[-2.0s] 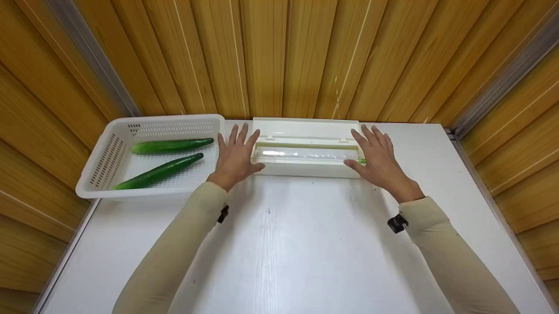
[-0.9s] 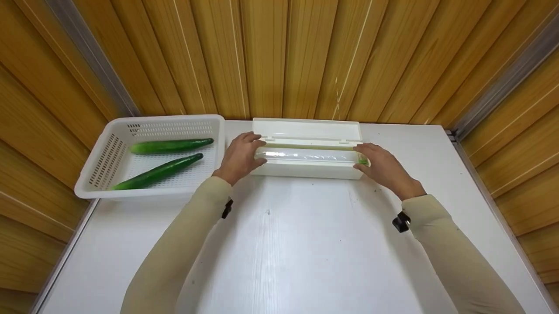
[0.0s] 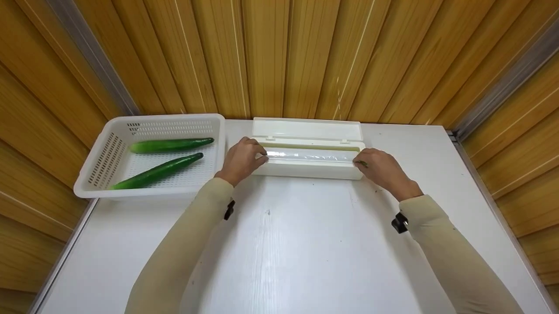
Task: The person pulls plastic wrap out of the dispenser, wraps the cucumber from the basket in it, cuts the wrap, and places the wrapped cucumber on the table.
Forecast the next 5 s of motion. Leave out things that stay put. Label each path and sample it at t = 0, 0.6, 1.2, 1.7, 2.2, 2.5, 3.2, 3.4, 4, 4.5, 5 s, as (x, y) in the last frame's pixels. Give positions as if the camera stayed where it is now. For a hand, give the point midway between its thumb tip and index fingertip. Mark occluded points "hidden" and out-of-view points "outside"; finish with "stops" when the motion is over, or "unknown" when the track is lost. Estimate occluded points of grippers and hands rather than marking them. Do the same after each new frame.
right hand: (360, 167) (361, 165) (363, 158) (362, 155) (364, 153) (362, 155) (361, 158) (362, 158) (363, 159) stops

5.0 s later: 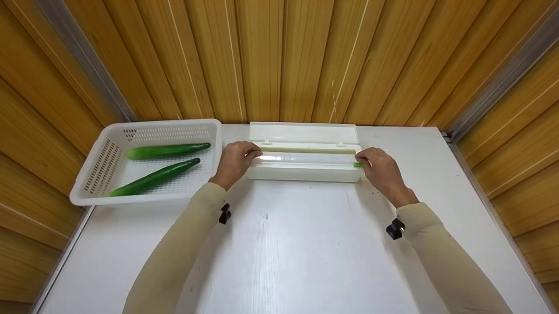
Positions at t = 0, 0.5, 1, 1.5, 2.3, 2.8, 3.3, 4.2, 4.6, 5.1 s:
clear plastic wrap: (308, 158) (308, 158) (308, 158) (307, 159) (308, 159) (308, 163) (307, 167) (308, 171) stops
left hand: (266, 155) (264, 156) (263, 157) (262, 157) (263, 158) (262, 164) (262, 171) (263, 179) stops
right hand: (363, 162) (364, 163) (365, 162) (363, 162) (365, 166) (364, 173) (364, 182) (366, 184) stops

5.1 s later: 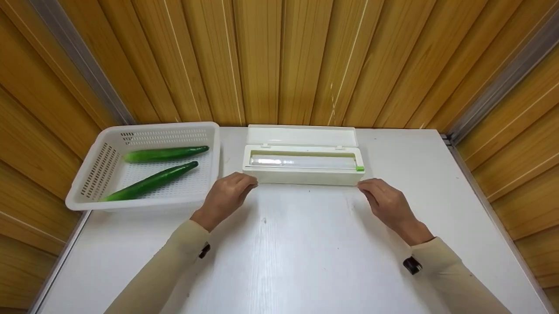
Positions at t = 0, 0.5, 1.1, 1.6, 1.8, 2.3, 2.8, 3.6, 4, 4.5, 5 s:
clear plastic wrap: (307, 176) (308, 177) (308, 179) (308, 181) (309, 182) (309, 185) (309, 188) (308, 191) (308, 193) (310, 178) (309, 172)
left hand: (261, 188) (260, 191) (260, 196) (260, 200) (261, 201) (260, 204) (259, 211) (258, 218) (257, 222) (255, 192) (254, 180)
right hand: (366, 191) (368, 192) (369, 199) (371, 203) (371, 205) (375, 208) (376, 215) (373, 222) (373, 225) (384, 193) (389, 178)

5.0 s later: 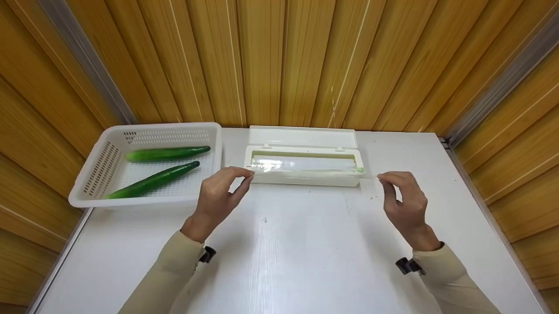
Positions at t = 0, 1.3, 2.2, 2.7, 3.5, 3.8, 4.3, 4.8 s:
clear plastic wrap: (310, 172) (315, 168) (319, 167) (316, 174) (311, 208) (308, 216) stops
left hand: (256, 179) (254, 170) (252, 170) (253, 183) (256, 240) (256, 260) (257, 272) (258, 274)
right hand: (388, 178) (406, 171) (419, 169) (407, 183) (387, 247) (377, 260) (371, 272) (368, 276)

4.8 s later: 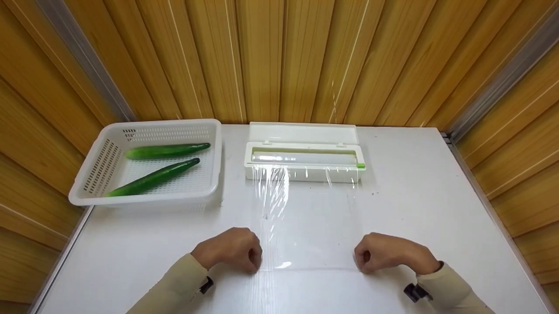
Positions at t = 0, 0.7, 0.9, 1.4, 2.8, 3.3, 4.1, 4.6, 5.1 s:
left hand: (259, 271) (260, 273) (259, 273) (258, 273) (214, 166) (190, 169) (171, 177) stops
right hand: (370, 272) (365, 269) (359, 260) stops

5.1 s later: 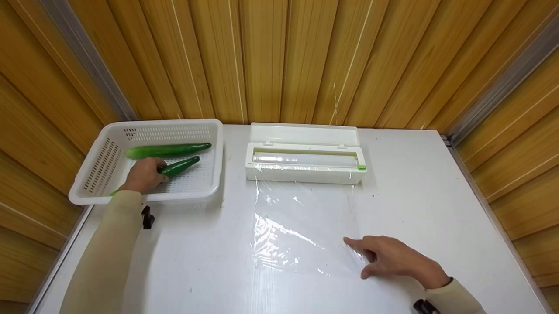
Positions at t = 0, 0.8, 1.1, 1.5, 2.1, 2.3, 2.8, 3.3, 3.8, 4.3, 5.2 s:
green cucumber: (155, 176) (170, 160) (182, 156) (214, 160) (254, 183) (264, 191) (286, 207) (301, 216) (304, 220) (306, 224) (306, 225)
left hand: (171, 177) (190, 159) (202, 156) (234, 160) (273, 185) (283, 194) (303, 212) (317, 221) (319, 225) (320, 229) (320, 230)

